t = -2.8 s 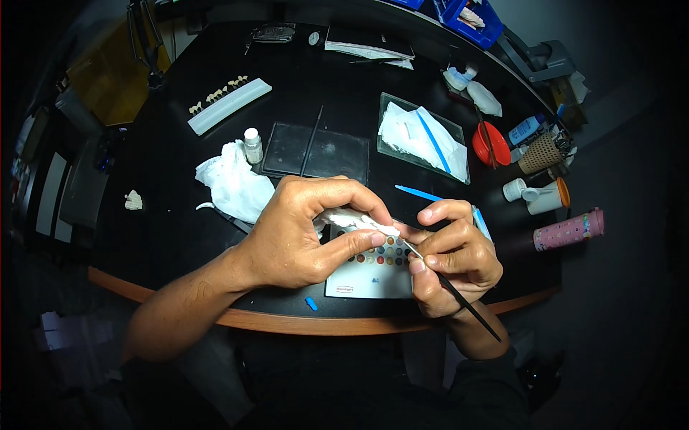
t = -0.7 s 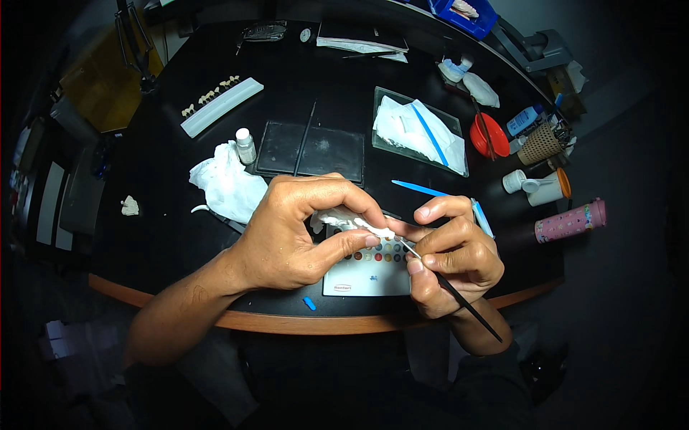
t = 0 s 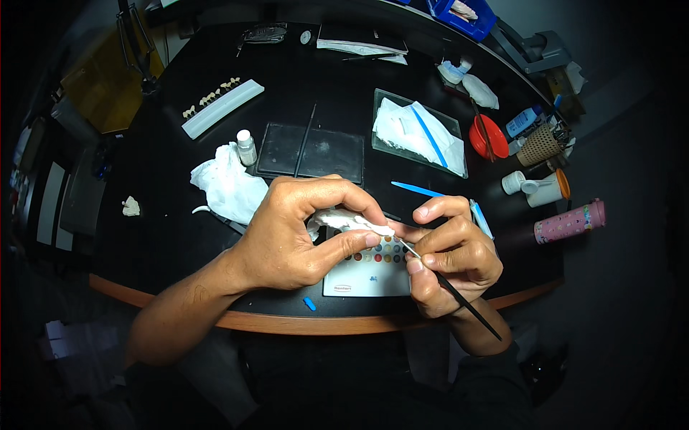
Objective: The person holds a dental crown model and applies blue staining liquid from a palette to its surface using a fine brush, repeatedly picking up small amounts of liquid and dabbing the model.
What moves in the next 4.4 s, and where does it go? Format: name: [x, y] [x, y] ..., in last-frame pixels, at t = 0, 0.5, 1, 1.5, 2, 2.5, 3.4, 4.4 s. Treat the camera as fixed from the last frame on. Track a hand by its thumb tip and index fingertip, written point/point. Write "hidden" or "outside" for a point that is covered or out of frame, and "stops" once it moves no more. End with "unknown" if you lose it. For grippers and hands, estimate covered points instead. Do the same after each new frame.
fine black-handled brush: [450, 288] [448, 289] [451, 289] [468, 252] [465, 239] [464, 242] [462, 241] [468, 248]
right hand: [406, 255]/[423, 262] [404, 256]/[421, 263] [405, 256]/[422, 260] [422, 233]/[438, 234] [419, 227]/[436, 230] [419, 230]/[438, 234] [415, 230]/[433, 232] [418, 237]/[439, 240]

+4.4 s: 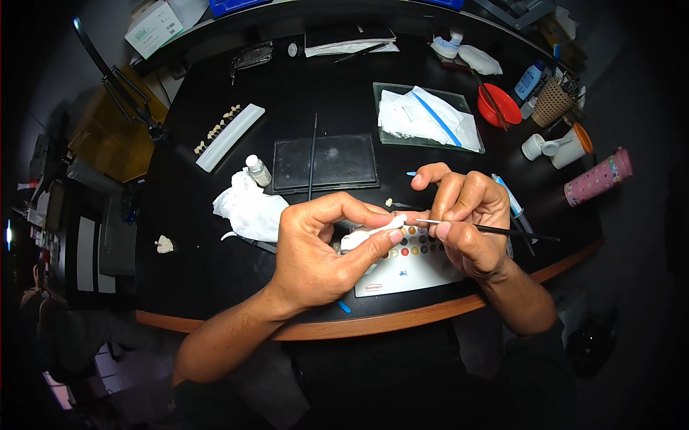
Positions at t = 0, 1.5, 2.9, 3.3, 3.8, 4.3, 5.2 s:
white dental crown model: [374, 231] [375, 230] [371, 220] [372, 220] [374, 231] [380, 233] [329, 171]
fine black-handled brush: [488, 229] [488, 230] [476, 248] [479, 250] [483, 256] [489, 251] [457, 241]
left hand: [392, 238]/[385, 226] [394, 239]/[388, 223] [383, 226]/[386, 212] [384, 227]/[386, 212] [387, 241]/[380, 233] [389, 243]/[381, 237] [339, 184]/[332, 174]
right hand: [435, 226]/[456, 225] [437, 229]/[456, 229] [424, 234]/[447, 239] [425, 233]/[446, 239] [434, 238]/[449, 242] [436, 239]/[452, 239] [412, 241]/[412, 233]

